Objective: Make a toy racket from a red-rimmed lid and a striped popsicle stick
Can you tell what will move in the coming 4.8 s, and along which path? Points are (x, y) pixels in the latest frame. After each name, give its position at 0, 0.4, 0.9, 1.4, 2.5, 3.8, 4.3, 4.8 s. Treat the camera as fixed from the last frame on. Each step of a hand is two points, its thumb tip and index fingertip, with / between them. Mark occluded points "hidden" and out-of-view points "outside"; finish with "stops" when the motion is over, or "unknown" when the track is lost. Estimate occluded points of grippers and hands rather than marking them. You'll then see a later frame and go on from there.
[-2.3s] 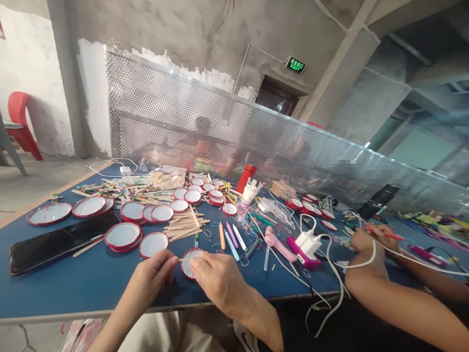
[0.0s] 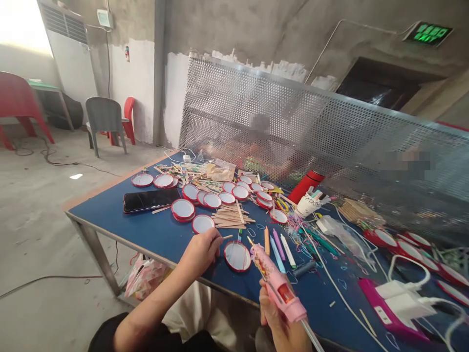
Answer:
pink hot glue gun: (277, 282) (263, 268) (257, 267) (255, 267) (255, 267) (282, 274) (335, 268) (335, 272)
thin plain wooden stick: (226, 238) (226, 237) (225, 237) (225, 237) (224, 236) (225, 234) (220, 228) (222, 233)
left hand: (222, 238)/(219, 248) (221, 238)/(218, 248) (221, 238)/(218, 247) (220, 238)/(218, 247) (219, 238)/(218, 246) (221, 235)/(217, 245) (223, 228)/(215, 238) (223, 231)/(216, 239)
right hand: (262, 292)/(259, 285) (251, 278)/(248, 287) (247, 280)/(248, 290) (246, 278)/(249, 291) (245, 277)/(246, 289) (263, 277)/(259, 280) (337, 278)/(344, 275) unknown

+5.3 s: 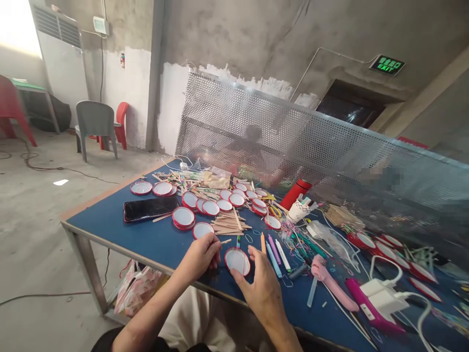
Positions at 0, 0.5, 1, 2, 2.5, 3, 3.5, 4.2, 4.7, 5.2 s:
pink hot glue gun: (328, 280) (328, 280) (328, 280) (328, 280) (328, 280) (328, 280) (328, 280) (328, 280) (328, 280) (322, 269)
red-rimmed lid with strings: (237, 262) (238, 263) (250, 265) (242, 262) (240, 262) (239, 262) (238, 262) (242, 261) (263, 278) (262, 278)
right hand: (234, 265)/(247, 247) (229, 263)/(244, 238) (240, 264)/(263, 239) (233, 260)/(252, 240) (233, 263)/(250, 240) (235, 265)/(246, 240) (235, 268)/(241, 243) (237, 265)/(248, 240) (261, 289)/(264, 259) (334, 284)/(329, 279)

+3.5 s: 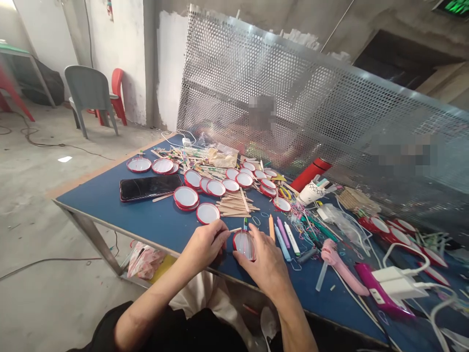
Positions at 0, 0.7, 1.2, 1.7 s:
pink hot glue gun: (339, 264) (339, 264) (339, 264) (331, 252)
red-rimmed lid with strings: (244, 245) (250, 246) (271, 264) (271, 264)
right hand: (239, 249)/(247, 225) (242, 248)/(255, 223) (266, 270)/(271, 242) (341, 266)/(336, 262)

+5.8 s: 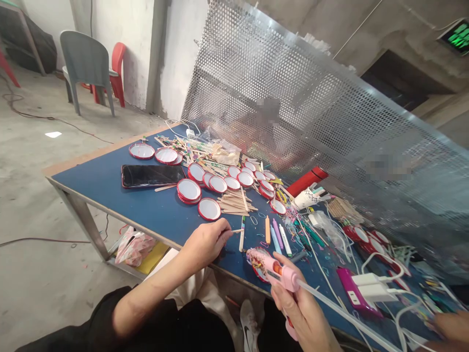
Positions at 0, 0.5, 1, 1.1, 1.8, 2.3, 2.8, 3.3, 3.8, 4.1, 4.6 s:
pink hot glue gun: (273, 270) (289, 268) (335, 261) (332, 259) (329, 272) stops
red-rimmed lid with strings: (258, 266) (258, 266) (258, 266) (258, 266) (258, 266) (263, 261) (264, 257) (243, 246) (247, 253) (245, 247) (245, 242)
right hand: (278, 278)/(270, 254) (290, 274)/(287, 252) (320, 256)/(332, 245) (321, 257)/(332, 247) (287, 270)/(284, 258) (263, 268)/(267, 238) (261, 259)/(276, 230) (239, 246)/(258, 212) (248, 258)/(257, 218) (245, 253)/(255, 214) (245, 246)/(253, 210)

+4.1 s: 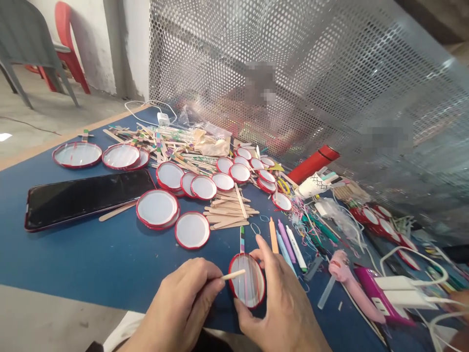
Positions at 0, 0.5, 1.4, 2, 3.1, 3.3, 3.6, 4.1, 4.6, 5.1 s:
red-rimmed lid with strings: (247, 281) (245, 273) (242, 273) (240, 269) (241, 272) (240, 267) (241, 271) (245, 290) (247, 294) (244, 296)
thin plain wooden stick: (232, 275) (234, 277) (233, 274) (230, 264) (228, 264) (227, 263) (228, 262) (226, 263) (226, 263) (229, 272)
left hand: (219, 273)/(220, 291) (223, 273)/(223, 292) (218, 272)/(222, 290) (218, 268)/(219, 283) (217, 269)/(215, 277) (217, 268)/(215, 275) (217, 268)/(215, 275) (215, 267)/(213, 280) (215, 265)/(213, 278) (219, 270)/(214, 283)
right hand: (247, 289)/(257, 234) (246, 278)/(254, 228) (241, 280)/(243, 228) (238, 275)/(239, 235) (236, 277)/(242, 248) (232, 273)/(240, 239) (233, 273)/(242, 239) (239, 289)/(227, 293) (235, 290)/(240, 263) (247, 272)/(235, 267)

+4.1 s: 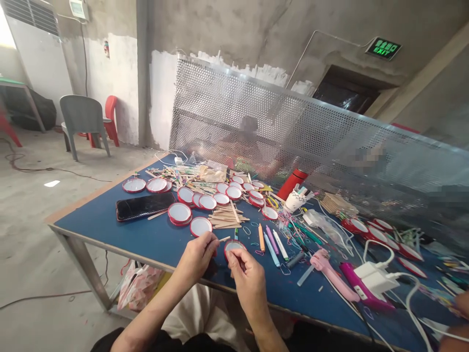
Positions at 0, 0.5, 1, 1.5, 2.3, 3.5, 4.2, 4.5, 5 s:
red-rimmed lid with strings: (234, 250) (235, 253) (234, 255) (234, 255) (239, 255) (244, 275) stops
striped popsicle stick: (236, 234) (236, 234) (236, 234) (236, 234) (236, 234) (232, 248) stops
left hand: (217, 240)/(217, 250) (217, 239)/(216, 250) (219, 242)/(217, 252) (219, 243)/(219, 253) (213, 239)/(218, 244) (223, 245)/(221, 251) stops
right hand: (230, 249)/(225, 258) (229, 252)/(232, 240) (234, 239)/(230, 243) (242, 240)/(240, 239) (233, 257)/(246, 229) (242, 289)/(247, 243) (242, 288)/(246, 243) (242, 289)/(245, 243) (242, 291)/(242, 244)

